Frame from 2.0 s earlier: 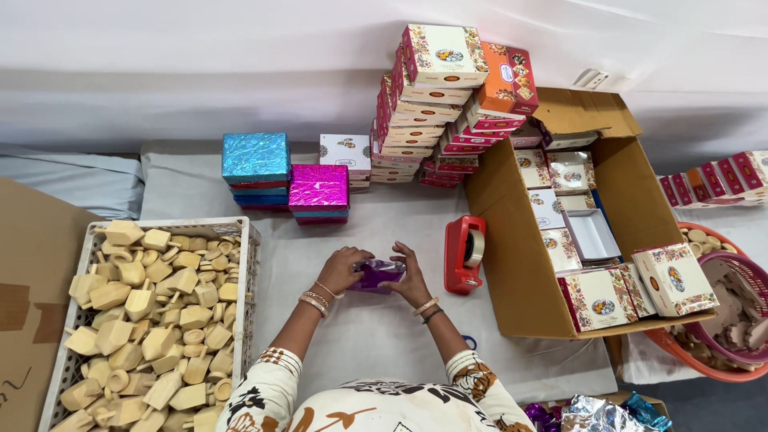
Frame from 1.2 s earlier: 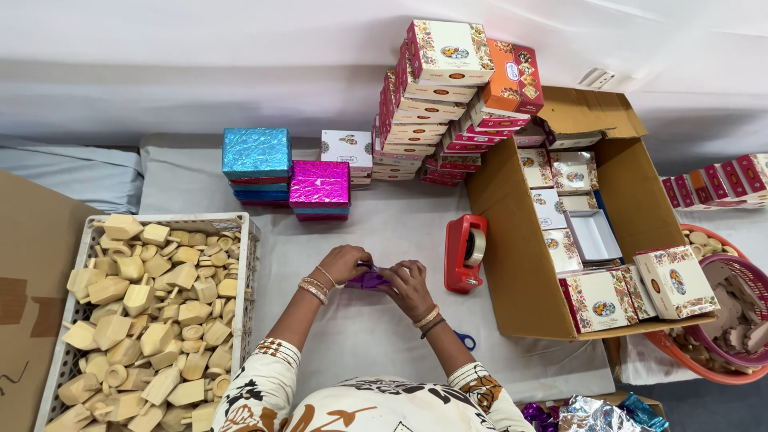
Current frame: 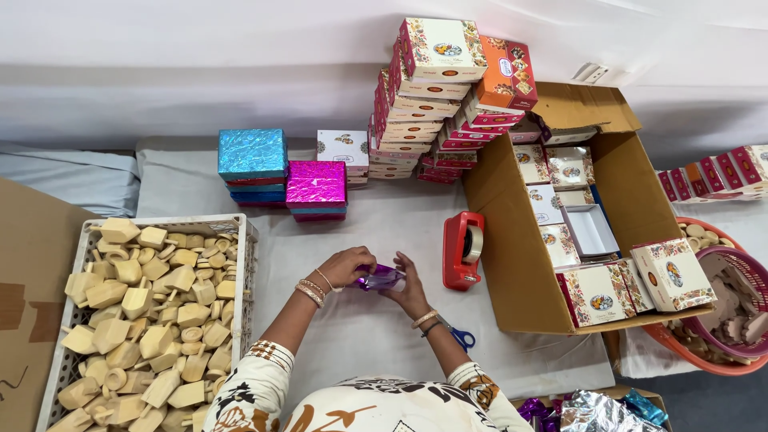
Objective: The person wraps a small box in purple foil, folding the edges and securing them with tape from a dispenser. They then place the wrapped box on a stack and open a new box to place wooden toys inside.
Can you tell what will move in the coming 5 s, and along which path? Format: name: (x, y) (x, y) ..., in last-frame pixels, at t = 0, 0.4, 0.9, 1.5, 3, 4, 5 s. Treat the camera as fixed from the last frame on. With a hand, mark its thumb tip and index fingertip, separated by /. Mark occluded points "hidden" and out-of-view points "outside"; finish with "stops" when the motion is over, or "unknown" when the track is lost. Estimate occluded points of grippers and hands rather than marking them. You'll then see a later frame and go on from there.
small box in purple foil: (380, 278) (376, 265) (378, 259) (379, 255) (372, 249) stops
left hand: (365, 276)/(370, 272) (356, 271)/(377, 262) (351, 258)/(376, 254) (368, 246)/(369, 245) (369, 250)/(352, 219) (368, 250)/(350, 218) (371, 250)/(360, 229)
right hand: (378, 293)/(396, 251) (379, 273)/(383, 249) (378, 270)/(381, 241) (373, 265)/(382, 239) (375, 248)/(383, 243) (390, 249)/(413, 238) (379, 256)/(386, 249)

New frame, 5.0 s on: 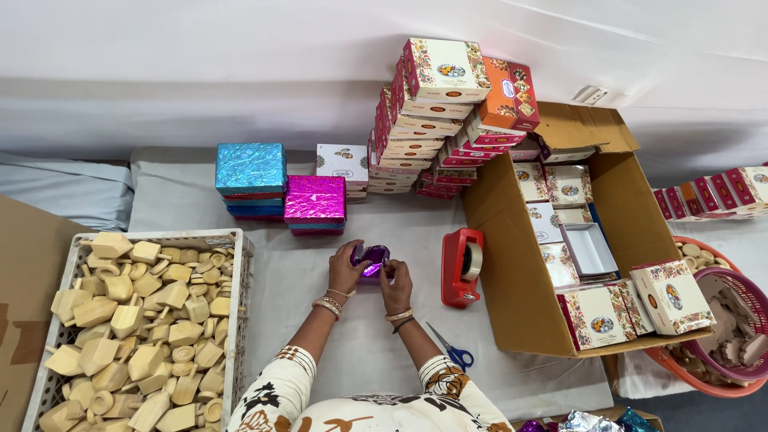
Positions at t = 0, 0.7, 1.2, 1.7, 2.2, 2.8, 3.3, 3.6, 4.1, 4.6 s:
left hand: (372, 262)/(361, 240) (372, 262)/(362, 241) (371, 261)/(361, 240) (379, 263)/(366, 239) (380, 258)/(373, 246) (377, 256)/(371, 251) (378, 249)/(371, 249) (377, 250)/(388, 243) (377, 256)/(381, 253) (347, 278)/(331, 255)
right hand: (381, 268)/(388, 262) (409, 256)/(423, 253) (387, 260)/(402, 252) (391, 261)/(401, 260) (390, 263)/(402, 252) (386, 269)/(388, 264) (380, 275)/(379, 267) (383, 277)/(378, 269) (382, 276)/(379, 269) (379, 276)/(371, 264)

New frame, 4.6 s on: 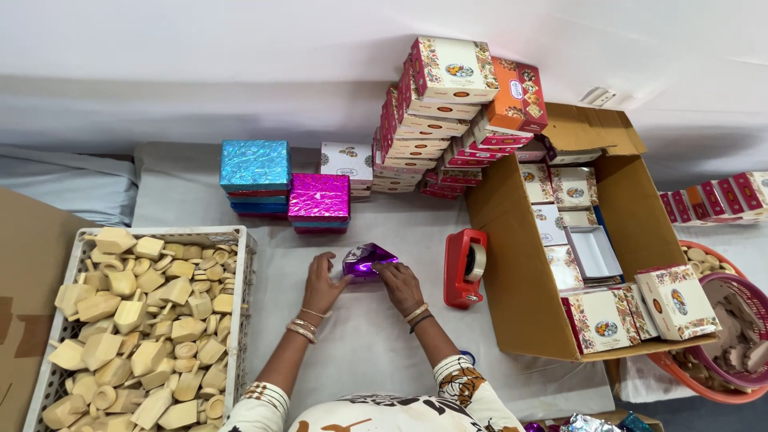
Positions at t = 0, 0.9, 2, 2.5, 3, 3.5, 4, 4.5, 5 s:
left hand: (350, 278)/(334, 255) (358, 266)/(358, 260) (360, 284)/(364, 273) (353, 302)/(357, 279) (360, 259)/(360, 251) (359, 269)/(367, 255) (369, 280)/(372, 262) (370, 280)/(373, 263) (351, 259)/(351, 244)
right hand: (382, 276)/(374, 264) (371, 284)/(366, 264) (379, 275)/(366, 261) (379, 276)/(365, 261) (382, 270)/(376, 252) (378, 263)/(375, 252) (386, 264)/(384, 252) (376, 254)/(381, 240) (377, 256)/(380, 240)

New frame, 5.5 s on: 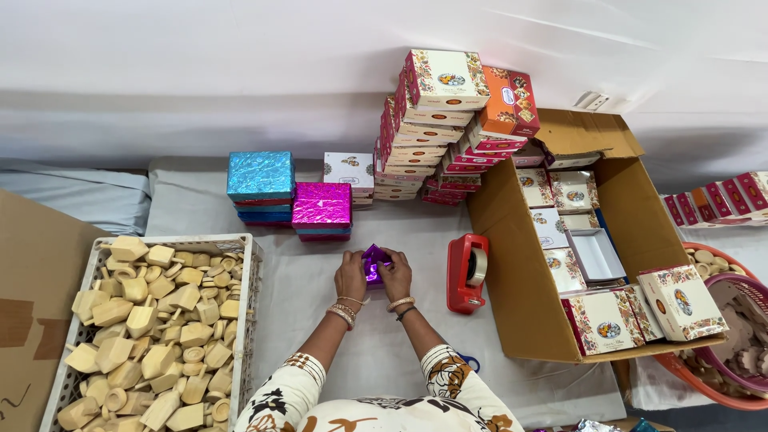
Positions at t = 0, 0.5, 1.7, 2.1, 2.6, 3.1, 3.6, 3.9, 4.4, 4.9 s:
left hand: (359, 261)/(364, 253) (360, 260)/(365, 255) (364, 261)/(362, 258) (363, 263)/(363, 260) (363, 279)/(363, 273) (363, 278)/(363, 275) (369, 279)/(365, 267) (365, 279)/(366, 269) (364, 281)/(367, 276) (349, 289)/(354, 275)
right hand: (378, 263)/(381, 248) (382, 261)/(378, 255) (388, 261)/(382, 255) (381, 267)/(378, 258) (384, 277)/(381, 272) (383, 284)/(379, 274) (377, 276)/(378, 268) (380, 279)/(379, 272) (380, 285)/(376, 275) (388, 285)/(375, 272)

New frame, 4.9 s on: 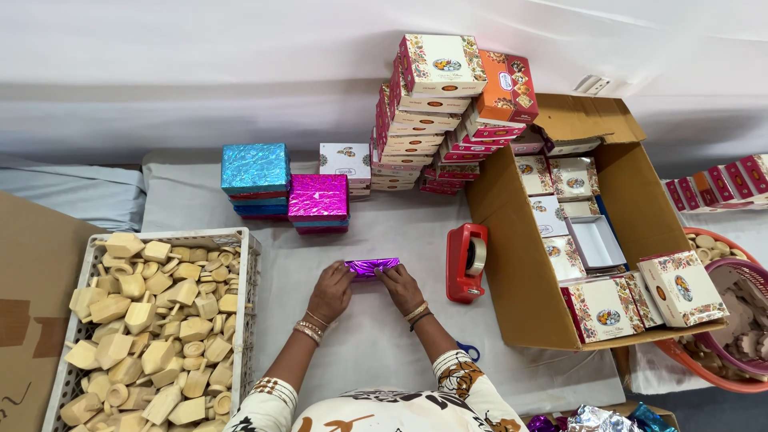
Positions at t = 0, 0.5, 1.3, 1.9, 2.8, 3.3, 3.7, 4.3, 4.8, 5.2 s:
left hand: (348, 284)/(353, 270) (354, 281)/(369, 271) (350, 281)/(370, 272) (356, 278)/(365, 258) (369, 270)/(357, 246) (368, 268)/(355, 247) stops
right hand: (388, 280)/(375, 267) (384, 279)/(376, 270) (455, 305)/(457, 298) (383, 272)/(386, 253) (377, 268)/(388, 249) (382, 272)/(391, 258) (375, 284)/(369, 266) (428, 293)/(429, 287) (480, 294)/(485, 293) (485, 292)/(482, 291)

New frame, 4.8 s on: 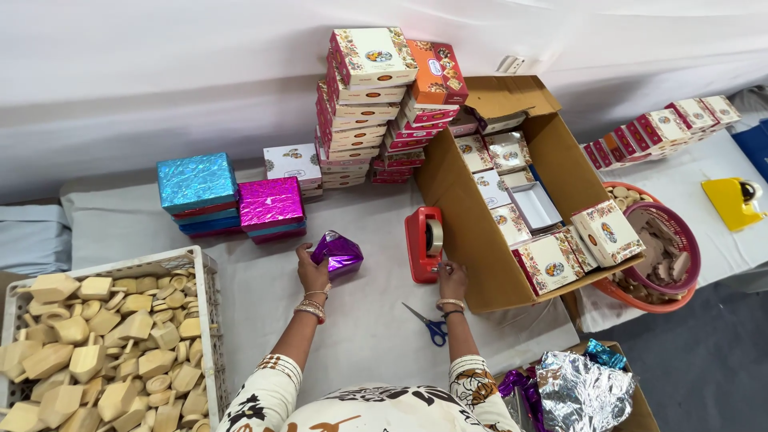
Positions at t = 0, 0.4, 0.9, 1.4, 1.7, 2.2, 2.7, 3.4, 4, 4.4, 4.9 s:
strip of clear tape: hidden (435, 263) (437, 263) (436, 266) (434, 266) (435, 268) (407, 299) hidden hidden hidden hidden
right hand: (440, 263)/(443, 262) (444, 262)/(441, 261) (443, 262)/(444, 261) (437, 273)/(443, 274) (434, 272)/(439, 271) (435, 270)/(436, 271) (413, 293)/(411, 293) (333, 255)/(334, 251) (329, 255)/(332, 251) (330, 255)/(335, 248) (340, 250)/(340, 246)

